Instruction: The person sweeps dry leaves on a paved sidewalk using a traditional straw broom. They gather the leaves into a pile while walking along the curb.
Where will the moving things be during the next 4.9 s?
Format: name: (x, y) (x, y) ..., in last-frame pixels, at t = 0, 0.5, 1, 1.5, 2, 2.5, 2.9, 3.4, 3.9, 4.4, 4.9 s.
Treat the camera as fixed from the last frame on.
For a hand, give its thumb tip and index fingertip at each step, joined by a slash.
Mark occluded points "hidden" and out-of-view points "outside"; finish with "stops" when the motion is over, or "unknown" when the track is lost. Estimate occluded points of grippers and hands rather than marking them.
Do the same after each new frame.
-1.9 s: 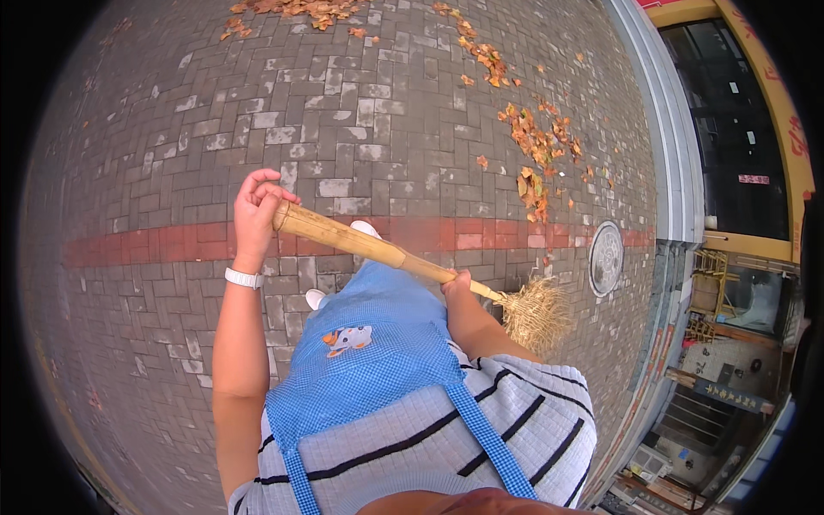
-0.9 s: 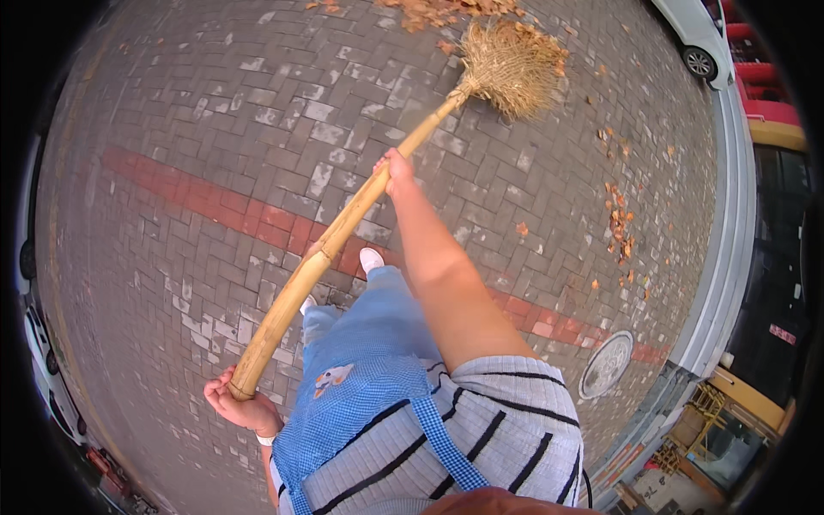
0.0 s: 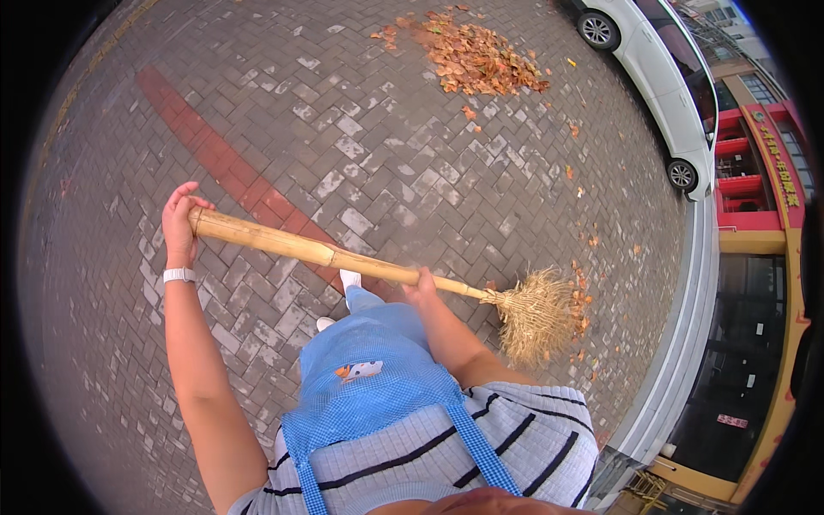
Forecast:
straw broom with bamboo handle: (418, 277) (346, 293) (396, 219) (466, 281) (564, 337) (594, 319) (569, 248) (558, 227) (592, 317) (626, 360) (638, 315)
pile of dry orange leaves: (476, 59) (476, 59) (522, 75) (483, 55) stops
left hand: (191, 198)/(197, 183) (33, 293)/(33, 270) (291, 465)/(288, 463) (304, 434)/(300, 428) (497, 266)/(499, 256) (605, 239)/(603, 231) (575, 373)/(570, 359) (500, 401)/(498, 395) (529, 346)/(528, 340) (648, 301)/(650, 297) (660, 285)/(659, 283)
right hand: (419, 267)/(413, 267) (339, 266)/(327, 271) (373, 206)/(369, 211) (441, 271)/(437, 273) (545, 324)/(537, 324) (567, 323)/(556, 323) (555, 237)/(548, 240) (543, 215)/(541, 220) (576, 302)/(571, 306) (601, 365)/(598, 364) (610, 312)/(607, 312)

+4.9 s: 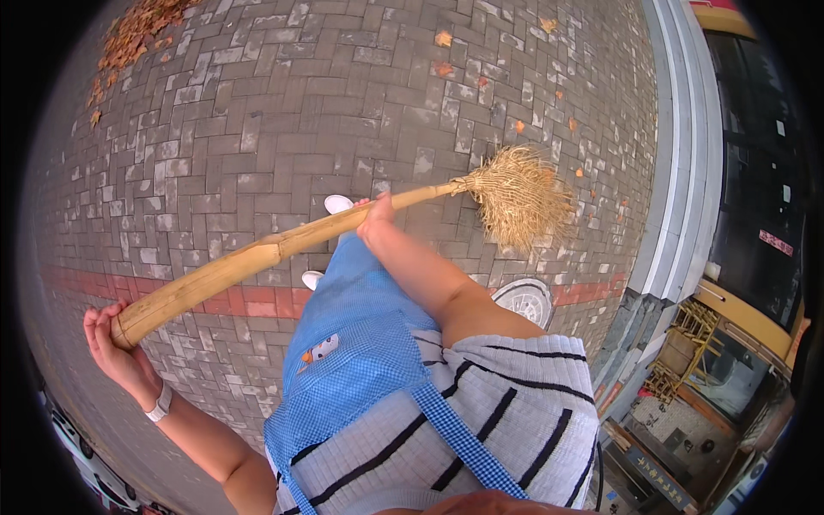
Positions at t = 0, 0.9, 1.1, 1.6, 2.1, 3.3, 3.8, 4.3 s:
straw broom with bamboo handle: (373, 210) (233, 194) (332, 181) (524, 200) (586, 210) (442, 137) (587, 173) (650, 186)
left hand: (102, 317)/(100, 310) (295, 436)/(292, 432) (307, 403)/(303, 400) (322, 261)/(310, 244) (568, 109)/(572, 101) (496, 376)/(491, 373) (510, 309)/(505, 303) (646, 110)/(644, 102)
right hand: (377, 195)/(370, 198) (224, 183)/(229, 185) (318, 160)/(322, 164) (511, 166)/(504, 170) (558, 214)/(551, 215) (410, 134)/(412, 138) (555, 150)/(553, 154) (625, 184)/(621, 183)

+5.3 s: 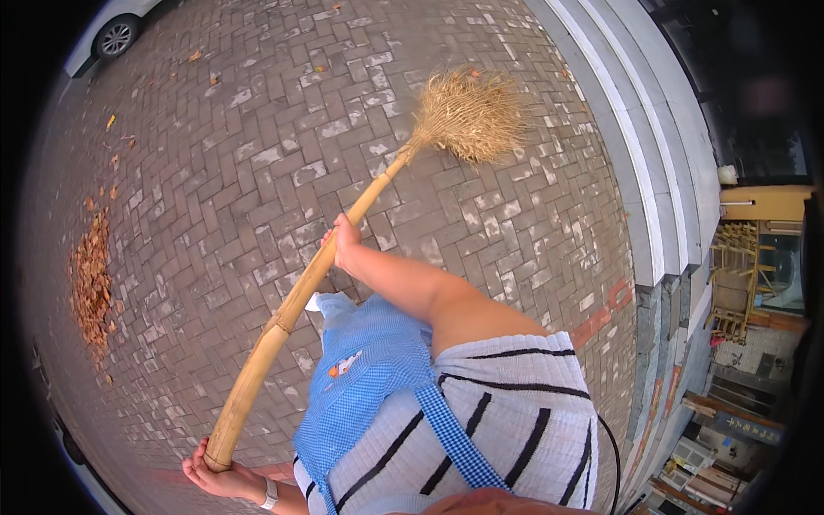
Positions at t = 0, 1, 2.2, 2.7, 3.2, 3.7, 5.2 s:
straw broom with bamboo handle: (339, 236) (149, 251) (447, 39) (486, 2) outside (229, 38) outside
left hand: (196, 457)/(190, 450) (257, 413)/(253, 406) (288, 15)/(297, 17) outside outside (270, 22)/(273, 45) outside
right hand: (338, 220)/(337, 227) (154, 258)/(158, 258) (459, 66)/(455, 71) (492, 47)/(490, 50) (368, 8)/(368, 12) (215, 59)/(219, 65) outside

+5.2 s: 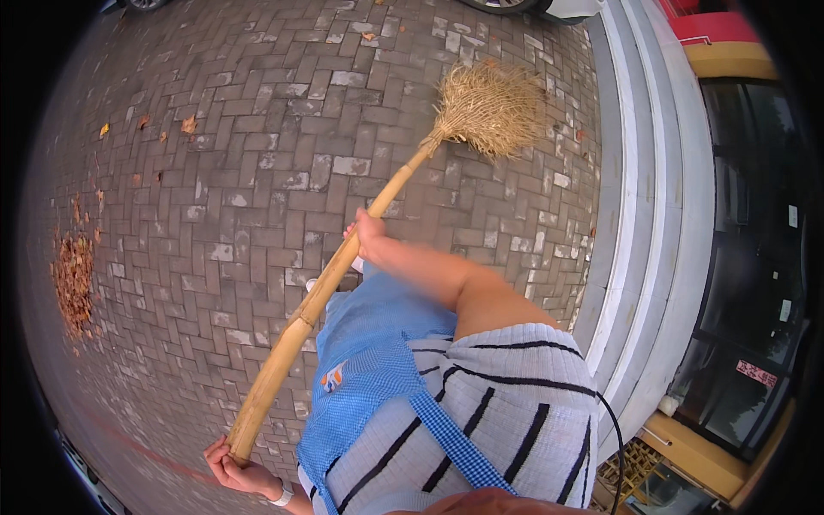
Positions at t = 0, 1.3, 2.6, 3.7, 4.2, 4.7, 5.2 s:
straw broom with bamboo handle: (362, 232) (471, 139) (125, 259) (65, 321) (47, 311) (46, 347) (41, 314)
left hand: (225, 459)/(226, 448) (268, 247)/(275, 240) (147, 454)/(148, 448) (71, 430)/(72, 426) unknown
right hand: (358, 211)/(356, 219) (460, 131)/(457, 135) (159, 224)/(166, 224) (86, 297)/(90, 300) (79, 272)/(83, 277) (45, 351)/(48, 353) (46, 312)/(49, 312)

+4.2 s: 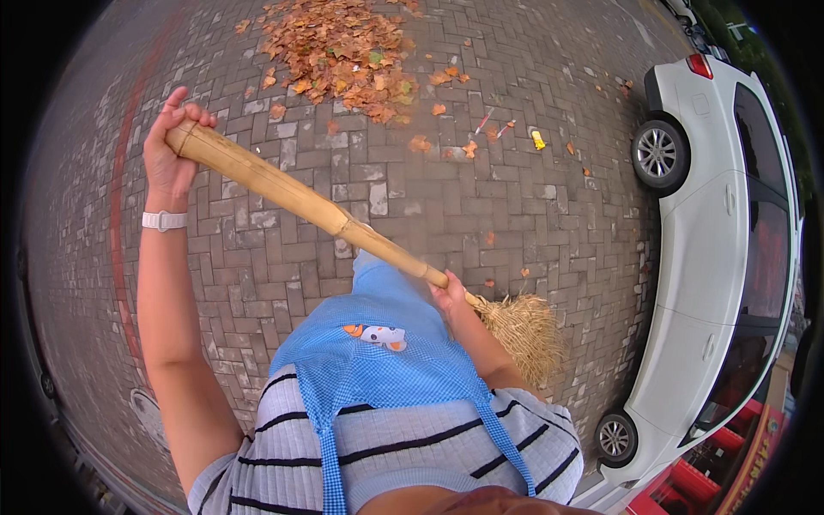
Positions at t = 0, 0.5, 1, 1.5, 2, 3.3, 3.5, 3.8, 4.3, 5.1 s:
straw broom with bamboo handle: (431, 274) (288, 87) (356, 72) (477, 79) (475, 23) (577, 7) outside outside outside outside
right hand: (444, 270)/(433, 270) (279, 80)/(274, 88) (352, 77)/(350, 84) (473, 126)/(466, 129) (453, 40)/(449, 45) (554, 35)/(549, 37) (547, 7)/(544, 8) outside (572, 4)/(570, 6) outside

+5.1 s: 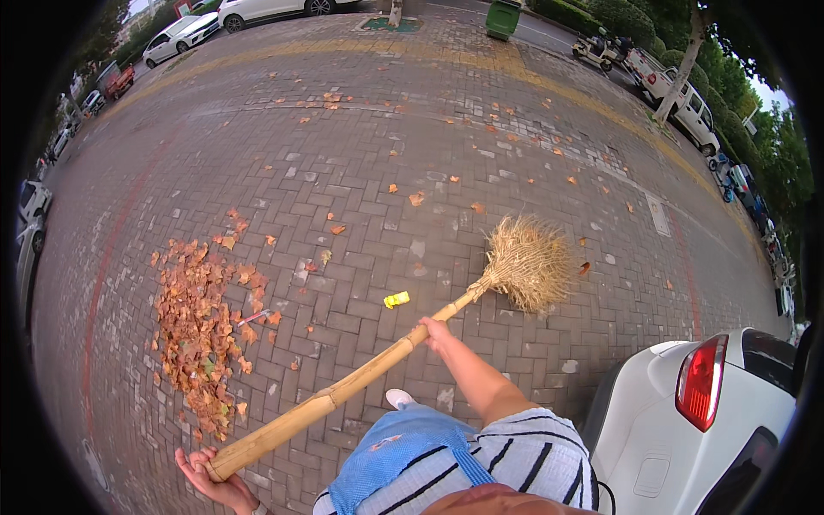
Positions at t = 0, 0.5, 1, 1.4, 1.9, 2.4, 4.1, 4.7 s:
straw broom with bamboo handle: (426, 328) (320, 422) outside outside outside (331, 375) (416, 459) (474, 280)
pile of dry orange leaves: (200, 324) (200, 324) (200, 324) (200, 324) (160, 471) (155, 388) stops
left hand: (196, 464)/(179, 447) outside unknown
right hand: (419, 320)/(419, 322) (321, 384)/(322, 385) outside outside outside (345, 324)/(347, 328) (409, 456)/(409, 458) (467, 277)/(467, 277)

